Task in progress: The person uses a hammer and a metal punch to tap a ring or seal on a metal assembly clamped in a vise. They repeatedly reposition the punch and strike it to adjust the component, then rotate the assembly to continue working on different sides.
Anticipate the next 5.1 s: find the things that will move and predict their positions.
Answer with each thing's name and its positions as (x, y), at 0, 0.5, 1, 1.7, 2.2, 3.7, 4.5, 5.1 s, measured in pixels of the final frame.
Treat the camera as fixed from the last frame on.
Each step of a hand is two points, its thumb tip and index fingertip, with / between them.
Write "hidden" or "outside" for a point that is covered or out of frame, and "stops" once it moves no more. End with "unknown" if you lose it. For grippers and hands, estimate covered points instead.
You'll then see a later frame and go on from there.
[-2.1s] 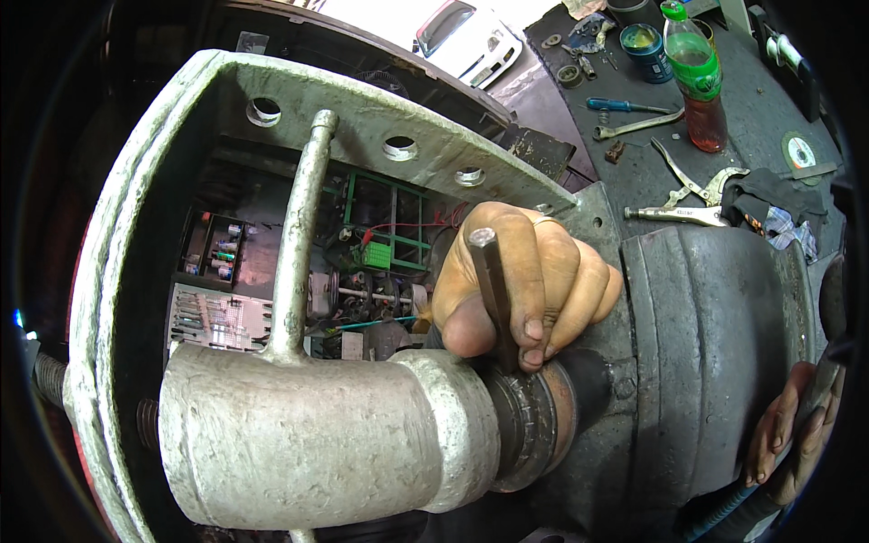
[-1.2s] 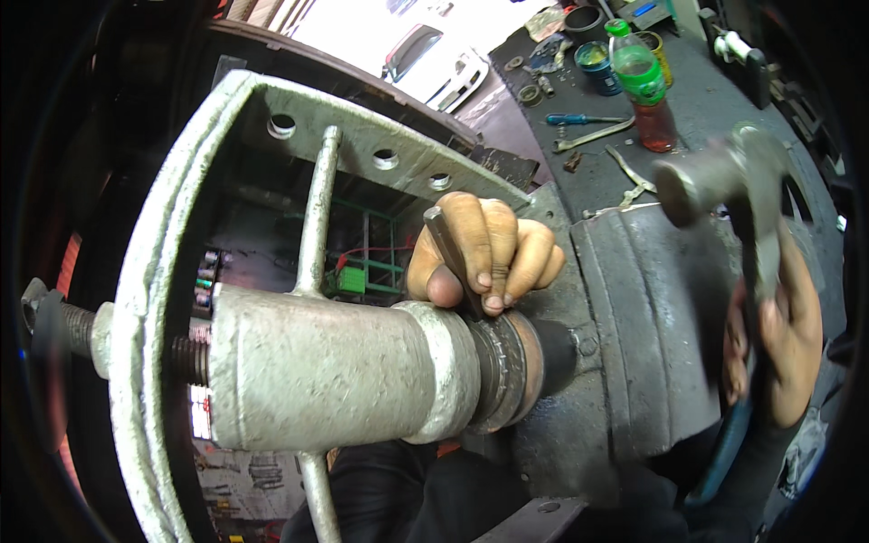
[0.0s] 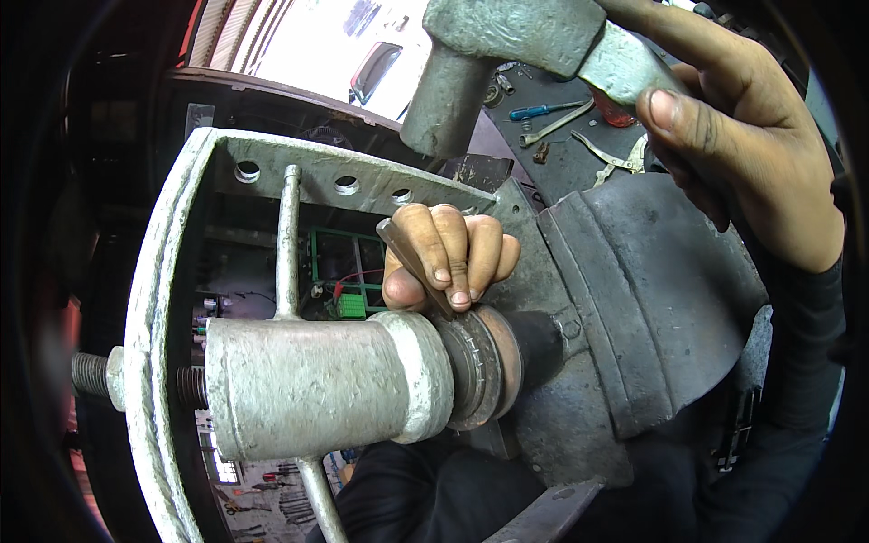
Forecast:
claw hammer with blue grip: (633, 73) (653, 57) (460, 17) (445, 16) outside (757, 225) (785, 306) (788, 315)
hexagonal metal punch: (415, 269) (420, 267) (424, 260) (421, 263) (419, 266) (409, 247) (410, 256) (402, 261)
left hand: (384, 291)/(437, 288) (387, 295)/(438, 290) (400, 288)/(443, 280) (398, 291)/(438, 282) (398, 292)/(437, 283) (377, 251)/(430, 245) (355, 248)/(402, 238) (359, 256)/(404, 242)
right hand: (680, 98)/(630, 7) (701, 82)/outside outside outside (468, 1)/outside (763, 210)/(739, 142) (801, 305)/(782, 251) (804, 305)/(782, 254)

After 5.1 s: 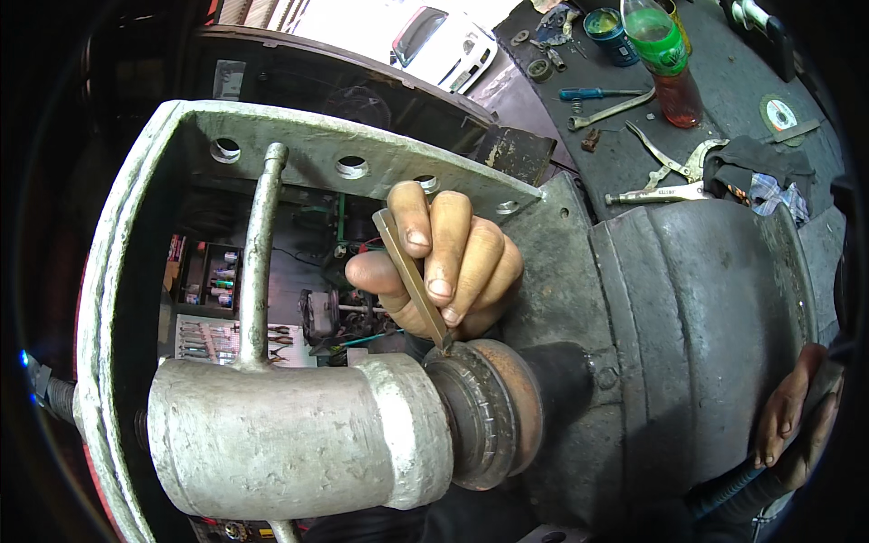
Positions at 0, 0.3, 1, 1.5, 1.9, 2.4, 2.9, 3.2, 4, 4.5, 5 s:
claw hammer with blue grip: (817, 394) (816, 399) hidden outside (362, 15) hidden outside outside (261, 18) hidden hidden
hexagonal metal punch: (413, 280) (418, 292) (427, 285) (433, 269) (425, 275) (425, 270) (426, 269) (423, 273) (427, 271) (435, 258) (416, 283)
left hand: (357, 267)/(418, 255) (363, 276)/(427, 262) (370, 273)/(434, 267) (387, 259)/(442, 263) (376, 266)/(436, 268) (376, 266)/(435, 265) (373, 271)/(434, 276) (378, 278)/(434, 276) (377, 270)/(436, 277) (385, 263)/(446, 268) (374, 291)/(428, 290)

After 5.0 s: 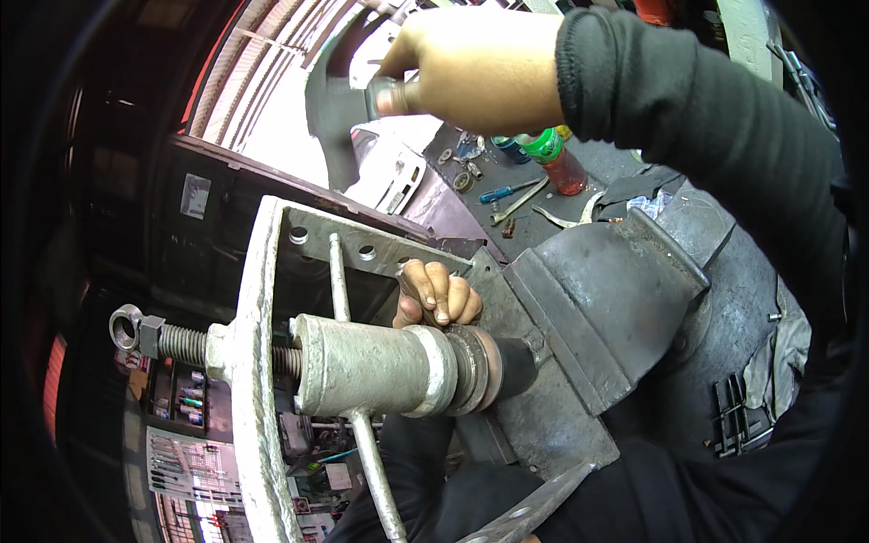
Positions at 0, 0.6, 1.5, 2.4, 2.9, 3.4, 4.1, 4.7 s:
claw hammer with blue grip: (376, 99) (688, 234) (696, 252) (781, 392) (713, 342) (689, 353) (697, 333) (699, 343)
hexagonal metal punch: (418, 299) (419, 301) (427, 276) (438, 385) (445, 443) (470, 431) (469, 410) (471, 407)
left hand: (398, 303)/(424, 305) (385, 301)/(426, 304) (393, 261)/(425, 247) (361, 298)/(372, 283) (473, 437)/(446, 425) (498, 414)/(457, 419) (483, 411)/(446, 413) (484, 411)/(446, 408)
right hand: (385, 149)/(399, 121) (679, 163)/(654, 165) (708, 245)/(677, 220) (811, 376)/(787, 339) (735, 317)/(697, 306) (703, 327)/(670, 319) (711, 345)/(673, 337) (712, 353)/(674, 350)

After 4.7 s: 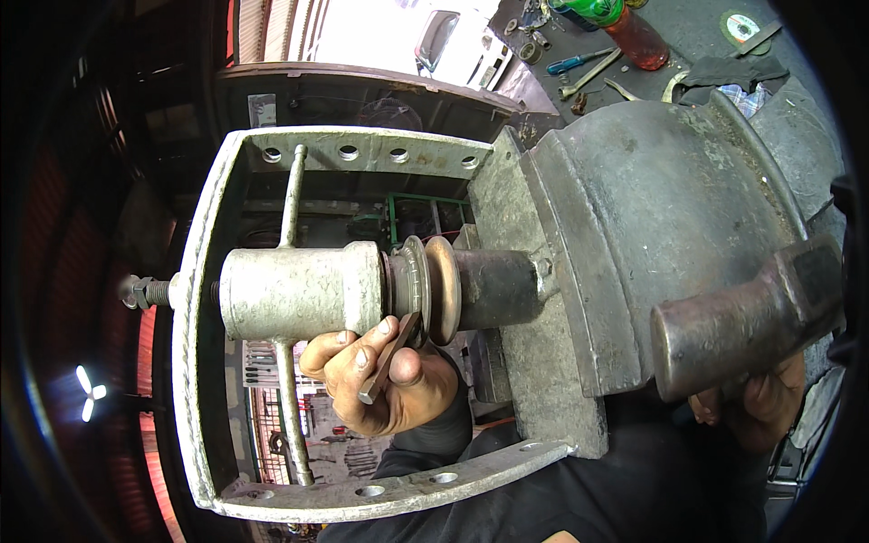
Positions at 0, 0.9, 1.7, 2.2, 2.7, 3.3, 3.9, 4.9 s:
claw hammer with blue grip: (760, 353) (792, 345) (799, 365) (801, 365) (800, 345) hidden outside hidden
hexagonal metal punch: (390, 357) (413, 371) (420, 374) (421, 373) (423, 370) (485, 286) hidden (452, 306)
left hand: (404, 364)/(358, 353) (458, 388)/(399, 371) (449, 392)/(416, 368) (466, 395)/(425, 377) (447, 363)/(422, 359) (494, 281)/(449, 279) (447, 311)/(391, 310) (457, 293)/(403, 296)
right hand: (766, 388)/(726, 341) (778, 363)/(759, 294) (793, 333)/(767, 274) (790, 337)/(763, 275) (792, 355)/(766, 286) unknown

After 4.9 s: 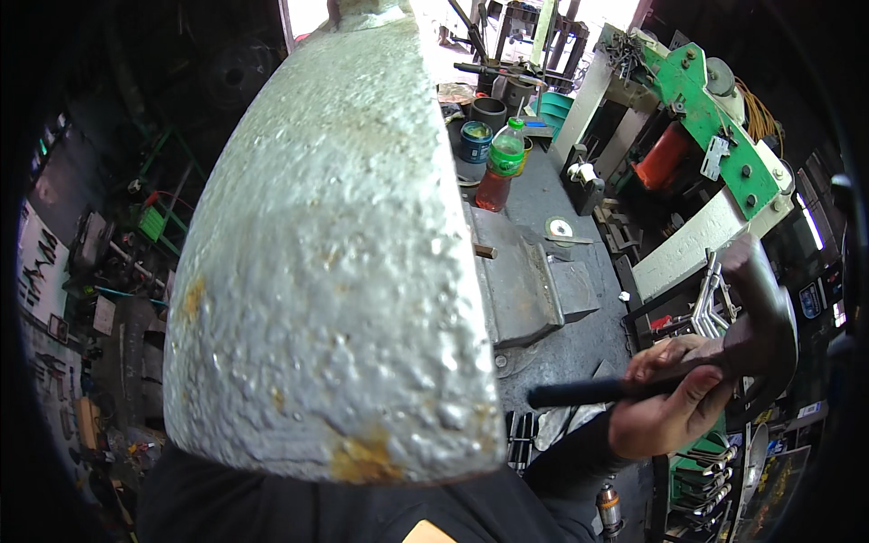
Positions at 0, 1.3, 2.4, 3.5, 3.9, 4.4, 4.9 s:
claw hammer with blue grip: (690, 371) (605, 319) (542, 352) (544, 351) (541, 352) (545, 350) (550, 352)
hexagonal metal punch: (481, 250) hidden (413, 278) (416, 280) (418, 273) (420, 274) (412, 288)
left hand: (448, 246)/(470, 227) (455, 246)/(476, 229) (435, 302)/(412, 256) (415, 306)/(417, 272) (419, 301)/(421, 267) (422, 300)/(422, 267) (415, 274)/(410, 264)
right hand: (720, 369)/(703, 346) (579, 349)/(600, 315) (560, 340)/(549, 320) (562, 348)/(556, 331) stops

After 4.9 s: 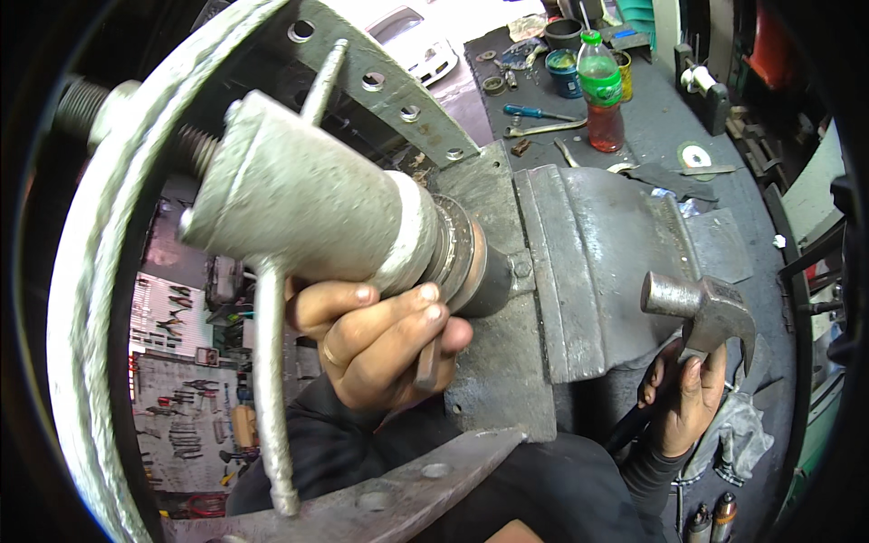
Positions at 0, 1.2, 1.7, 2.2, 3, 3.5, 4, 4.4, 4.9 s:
claw hammer with blue grip: (683, 361) hidden (641, 486) hidden hidden hidden hidden (746, 462) (675, 416)
hexagonal metal punch: (433, 346) hidden hidden hidden hidden hidden hidden hidden (362, 352)
left hand: (442, 323)/(424, 315) (484, 297)/(480, 296) (487, 280)/(482, 278) (490, 279)/(477, 272) (533, 290)/(492, 210) (527, 284)/(483, 211) (542, 292)/(494, 208) (503, 281)/(478, 270) (386, 367)/(365, 317)
right hand: (701, 358)/(696, 320) outside (637, 497)/(687, 474) outside/(738, 515) outside/(780, 501) (652, 504)/(752, 423) unknown

